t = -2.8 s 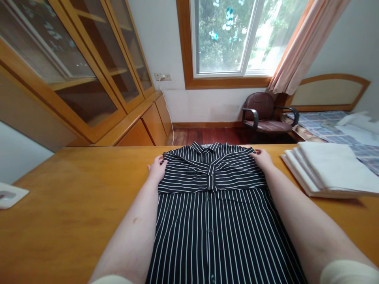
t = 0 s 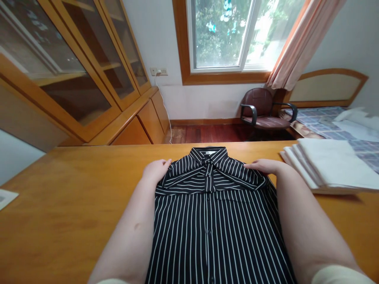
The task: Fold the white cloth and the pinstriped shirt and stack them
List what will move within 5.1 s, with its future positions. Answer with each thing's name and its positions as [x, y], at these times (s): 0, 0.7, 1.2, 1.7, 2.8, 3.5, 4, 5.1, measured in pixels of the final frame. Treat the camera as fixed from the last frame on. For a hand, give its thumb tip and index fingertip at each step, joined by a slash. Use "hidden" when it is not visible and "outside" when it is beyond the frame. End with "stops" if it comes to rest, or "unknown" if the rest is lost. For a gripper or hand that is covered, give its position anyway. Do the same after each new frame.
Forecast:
black pinstriped shirt: [213, 215] [212, 216] [213, 215] [214, 220] [215, 222] [214, 219] [213, 213] [212, 210]
left hand: [172, 161]/[168, 166] [170, 173]/[168, 159] [163, 163]/[165, 162] [160, 172]/[152, 171] [167, 180]/[169, 173] [181, 170]/[170, 158] [181, 162]/[172, 152] [179, 167]/[182, 166]
right hand: [242, 167]/[248, 172] [248, 175]/[246, 164] [260, 161]/[255, 160] [265, 165]/[261, 163] [259, 175]/[258, 170] [245, 165]/[250, 155] [242, 156]/[247, 147] [239, 164]/[237, 164]

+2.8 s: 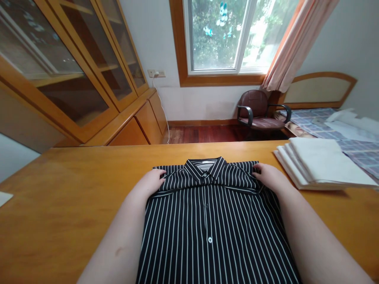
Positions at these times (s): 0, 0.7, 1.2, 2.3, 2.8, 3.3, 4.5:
black pinstriped shirt: [211, 219] [211, 217] [210, 211] [209, 208] [209, 207] [209, 208] [209, 211]
left hand: [164, 179]/[167, 173] [178, 170]/[168, 158] [179, 161]/[169, 152] [177, 167]/[179, 166] [186, 163]/[183, 150] [191, 169]/[191, 153] [190, 171]/[197, 163]
right hand: [254, 173]/[253, 168] [241, 164]/[245, 154] [238, 155]/[243, 147] [235, 162]/[233, 163] [229, 169]/[227, 151] [221, 171]/[222, 153] [225, 166]/[222, 163]

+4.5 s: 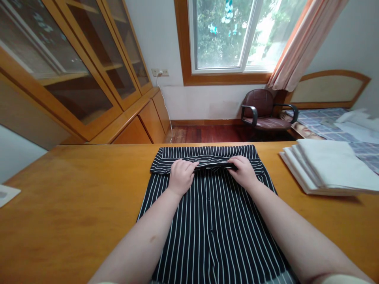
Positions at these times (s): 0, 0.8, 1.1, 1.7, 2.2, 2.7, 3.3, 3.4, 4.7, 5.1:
left hand: [192, 171]/[199, 163] [194, 175]/[197, 172] [195, 181]/[198, 181] [186, 166]/[187, 164] [188, 169]/[183, 159] [176, 163]/[171, 156] [158, 166]/[155, 164] [155, 164]/[154, 162] [175, 171]/[173, 161] [177, 173]/[173, 161]
right hand: [229, 167]/[225, 164] [230, 170]/[226, 167] [230, 176]/[226, 175] [229, 167]/[232, 171] [257, 164]/[260, 167] [262, 165]/[264, 165] [260, 162]/[263, 164] [263, 161]/[265, 161] [247, 165]/[249, 156] [245, 174]/[249, 159]

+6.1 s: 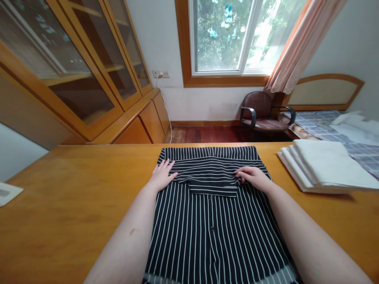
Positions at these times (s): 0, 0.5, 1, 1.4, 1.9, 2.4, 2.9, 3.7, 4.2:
black pinstriped shirt: [213, 213] [213, 211] [213, 211] [213, 211] [213, 211] [213, 208] [215, 194] stops
right hand: [239, 173]/[234, 174] [243, 172]/[249, 160] [231, 164]/[235, 152] [210, 160]/[211, 149] [232, 155]/[236, 147] [239, 155]/[236, 145] [245, 140]/[247, 140] [246, 172]/[237, 164] [276, 209]/[256, 194]

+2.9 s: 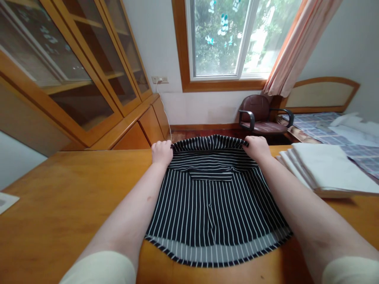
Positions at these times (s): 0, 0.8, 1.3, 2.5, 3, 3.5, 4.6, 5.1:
black pinstriped shirt: [213, 201] [212, 199] [213, 202] [211, 180] [211, 181] stops
left hand: [170, 148]/[171, 147] [174, 182]/[180, 172] [158, 218]/[175, 201] [160, 192]/[165, 197] [198, 203]/[203, 186] [203, 205]/[204, 207] [157, 172]/[158, 171] [151, 173]/[154, 171]
right hand: [243, 145]/[245, 144] [245, 177]/[236, 168] [277, 215]/[256, 199] [257, 191]/[253, 190] [262, 174]/[270, 184] [266, 173]/[268, 179] stops

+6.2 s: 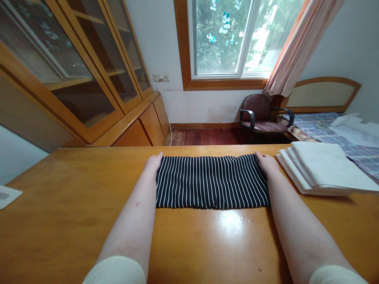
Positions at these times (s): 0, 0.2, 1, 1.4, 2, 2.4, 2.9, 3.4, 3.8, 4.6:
left hand: [161, 153]/[161, 160] [159, 156]/[158, 158] [207, 167]/[206, 157] [203, 168]/[197, 157] [183, 165]/[177, 157] unknown
right hand: [257, 153]/[259, 160] [258, 156]/[260, 162] [215, 168]/[214, 156] [216, 169]/[218, 158] [243, 163]/[247, 156] [202, 184]/[205, 169] [234, 185]/[235, 172] [244, 183]/[248, 169] unknown

